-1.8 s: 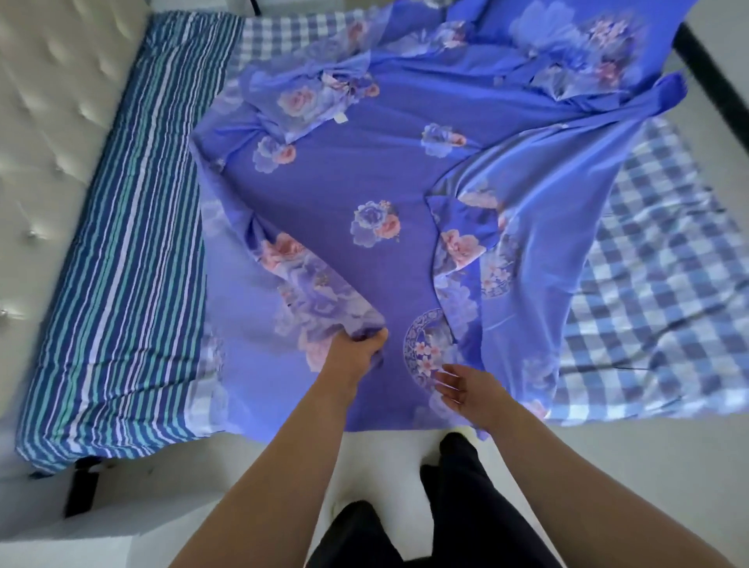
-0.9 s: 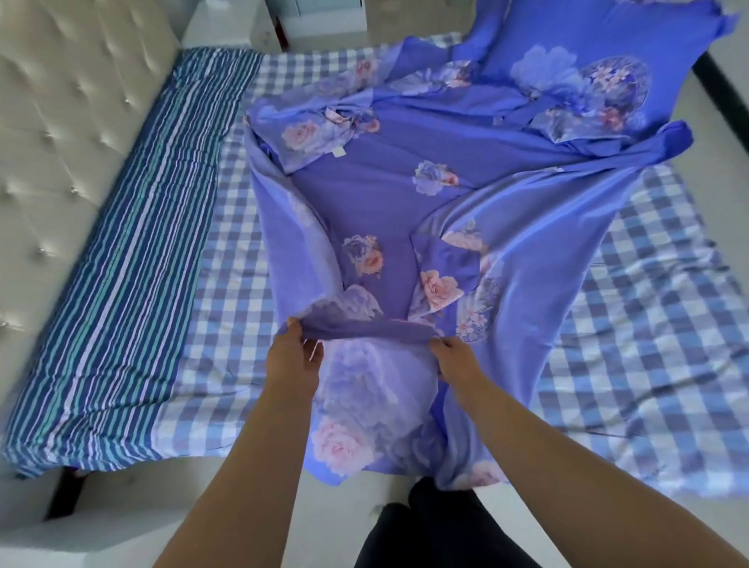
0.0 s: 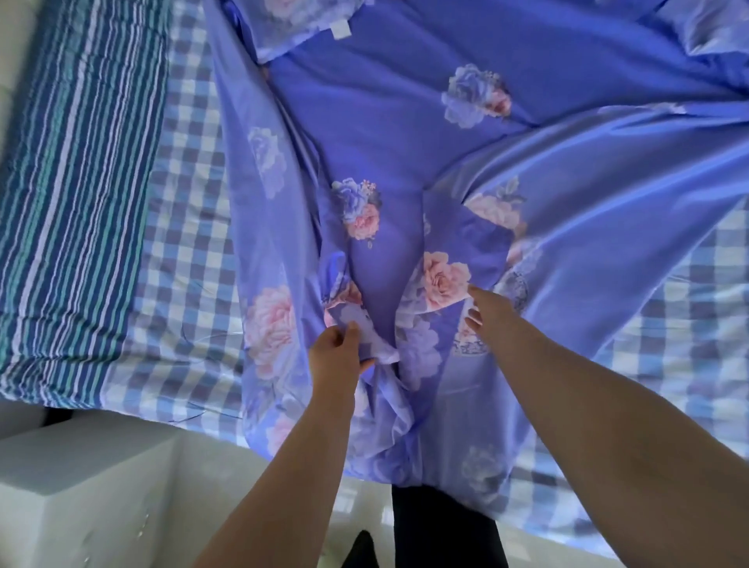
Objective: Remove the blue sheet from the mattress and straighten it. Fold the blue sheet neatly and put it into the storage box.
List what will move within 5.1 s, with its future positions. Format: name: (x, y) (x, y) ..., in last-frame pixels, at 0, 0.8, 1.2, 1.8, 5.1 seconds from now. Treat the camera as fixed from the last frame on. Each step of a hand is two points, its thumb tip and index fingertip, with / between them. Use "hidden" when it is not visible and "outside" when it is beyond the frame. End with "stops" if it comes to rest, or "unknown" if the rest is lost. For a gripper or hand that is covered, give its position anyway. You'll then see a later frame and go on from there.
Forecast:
blue floral sheet: (421, 199) (407, 208) (417, 244) outside outside
left hand: (353, 324)/(355, 342) (367, 325)/(377, 338) (351, 373)/(354, 379) outside unknown
right hand: (464, 288)/(468, 292) (417, 279)/(420, 282) (342, 424)/(334, 400) outside outside

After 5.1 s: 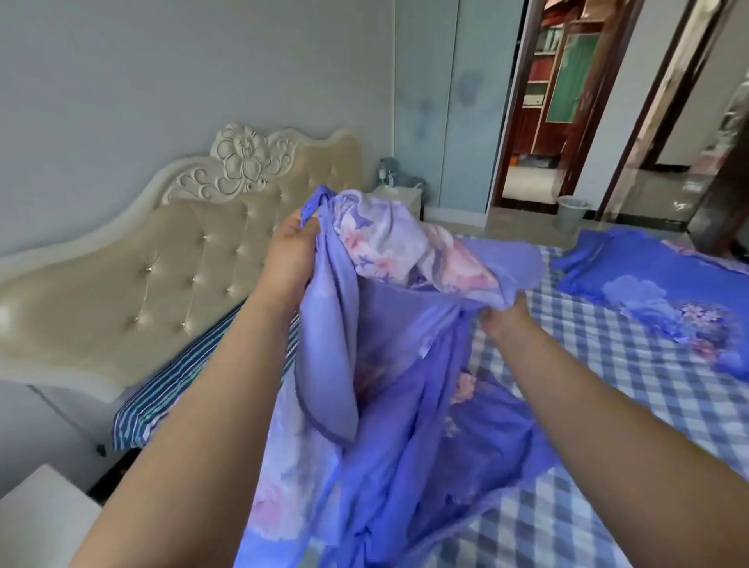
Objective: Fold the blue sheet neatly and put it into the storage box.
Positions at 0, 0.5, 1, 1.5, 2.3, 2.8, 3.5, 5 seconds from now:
blue floral sheet: (398, 375) (525, 324) (469, 326) (438, 325) (456, 318) (498, 335) (562, 354) (567, 375)
left hand: (319, 223)/(334, 218) (400, 176)/(411, 175) (452, 232)/(463, 233) (442, 261)/(447, 257) (476, 248)/(481, 246) (498, 262)/(505, 243) (539, 292)/(545, 293) (563, 275)/(570, 282)
right hand: (453, 303)/(468, 301) (592, 339)/(617, 326) (456, 247)/(472, 221) (454, 247)/(455, 253) (467, 254)/(476, 249) (503, 254)/(511, 253) (554, 232)/(571, 233) (560, 292)/(554, 285)

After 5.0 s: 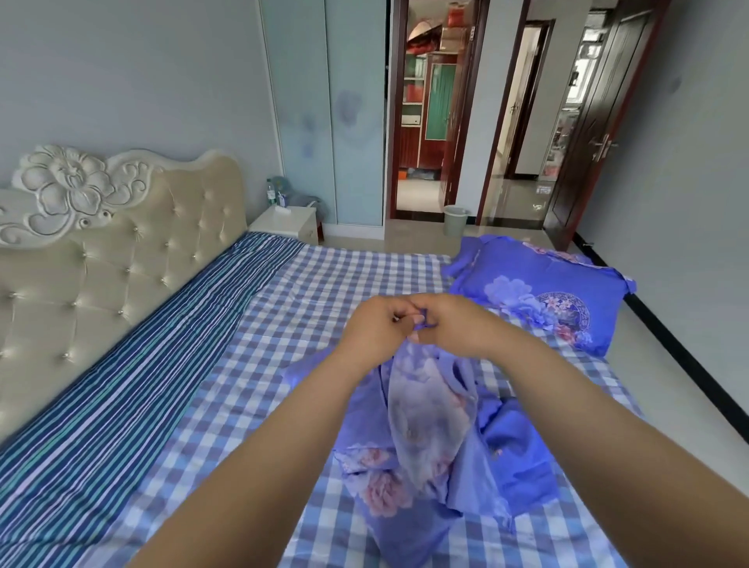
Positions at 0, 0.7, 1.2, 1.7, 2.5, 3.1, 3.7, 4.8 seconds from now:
blue floral sheet: (427, 433) (434, 389) (451, 399) (455, 399) (436, 396) (428, 440) (429, 433) (301, 464)
left hand: (413, 316)/(421, 322) (326, 307)/(330, 302) (405, 375)/(414, 357) (421, 383)/(404, 390) (337, 327)/(338, 320) (404, 328)/(412, 341) (350, 357)/(356, 348) (182, 403)/(174, 388)
right hand: (411, 337)/(404, 330) (466, 231)/(471, 243) (528, 223)/(528, 237) (510, 209)/(505, 217) (515, 280)/(532, 290) (405, 340)/(425, 336) (420, 293)/(442, 307) (272, 340)/(283, 341)

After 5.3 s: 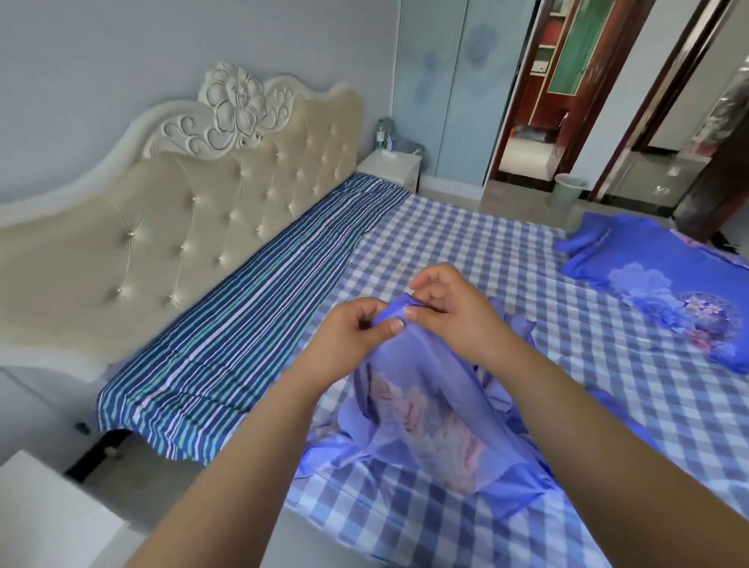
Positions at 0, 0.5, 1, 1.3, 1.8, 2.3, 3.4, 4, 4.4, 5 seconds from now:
blue floral sheet: (445, 416) (434, 435) (416, 427) (400, 428) (420, 388) (387, 433) (347, 417) (346, 428) (366, 421) (401, 421)
left hand: (402, 322)/(396, 330) (368, 315)/(371, 334) (281, 263)/(277, 289) (255, 260)/(253, 280) (227, 255)/(228, 274) (159, 251)/(169, 265) (112, 321)/(118, 339) (97, 318)/(99, 334) (163, 327)/(179, 330) (364, 340)/(342, 368)
right hand: (404, 311)/(413, 289) (368, 332)/(387, 324) (346, 370)/(376, 380) (349, 343)/(359, 340) (321, 375)/(332, 381) (357, 368)/(366, 372) (377, 332)/(396, 346) (382, 355)/(375, 343) (392, 362)/(418, 368) (351, 358)/(355, 350)

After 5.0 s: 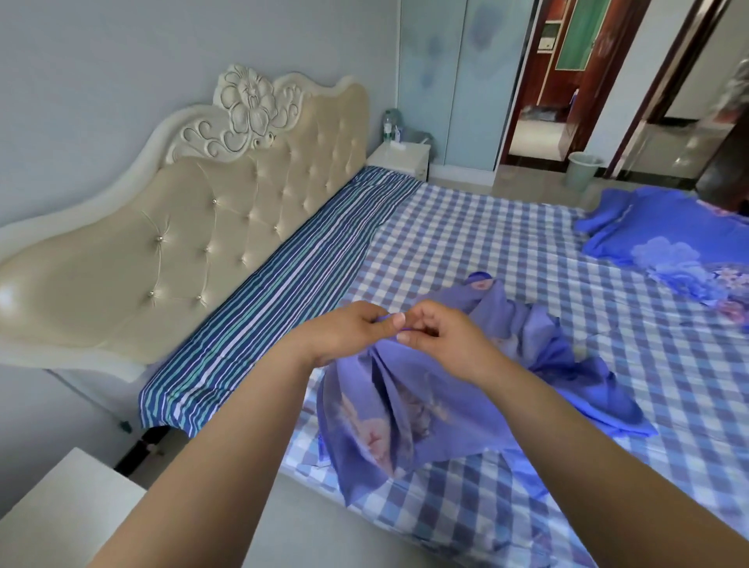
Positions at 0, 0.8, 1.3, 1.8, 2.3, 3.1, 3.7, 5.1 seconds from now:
blue floral sheet: (451, 392) (551, 372) (595, 379) (544, 404) (524, 537) outside outside outside
left hand: (409, 318)/(389, 346) (443, 320)/(423, 339) (485, 335)/(460, 356) (324, 335)/(317, 359) (7, 544)/(43, 526) outside (350, 487)/(329, 458) outside
right hand: (396, 336)/(402, 328) (469, 367)/(450, 355) (504, 363)/(489, 348) (540, 335)/(527, 331) (596, 485)/(645, 500) outside (527, 512)/(545, 530) outside

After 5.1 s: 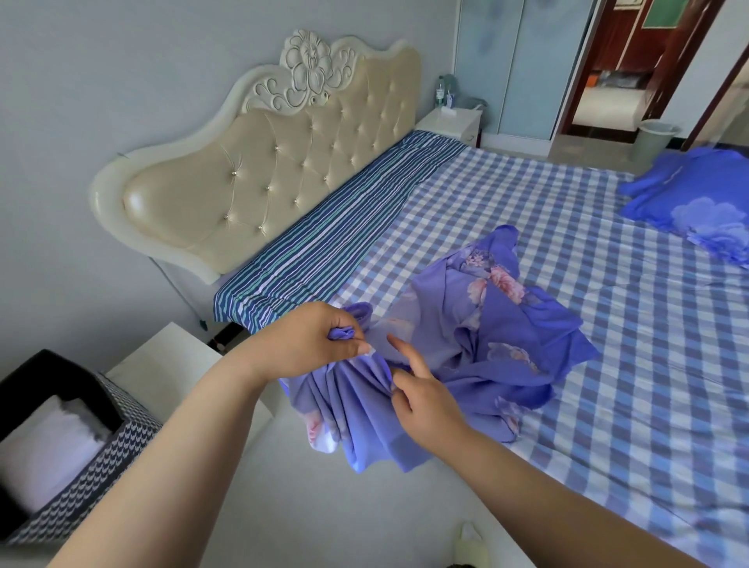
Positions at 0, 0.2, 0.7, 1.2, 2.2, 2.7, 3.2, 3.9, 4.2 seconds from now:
blue floral sheet: (439, 357) (437, 366) (389, 374) (347, 375) (369, 399) (381, 396) (400, 404) (395, 415) (382, 407)
left hand: (369, 345)/(360, 349) (358, 359)/(349, 362) (258, 344)/(255, 346) (163, 262)/(170, 272) (200, 282)/(199, 294) (260, 289)/(264, 272) (401, 323)/(364, 323) (366, 323)/(328, 329) (316, 284)/(288, 302)
right hand: (397, 384)/(407, 399) (392, 377)/(384, 368) (418, 362)/(420, 350) (445, 316)/(449, 333) (506, 332)/(502, 321) (458, 308)/(469, 321) (386, 316)/(394, 310) (396, 361)/(394, 371) (384, 365)/(384, 364)

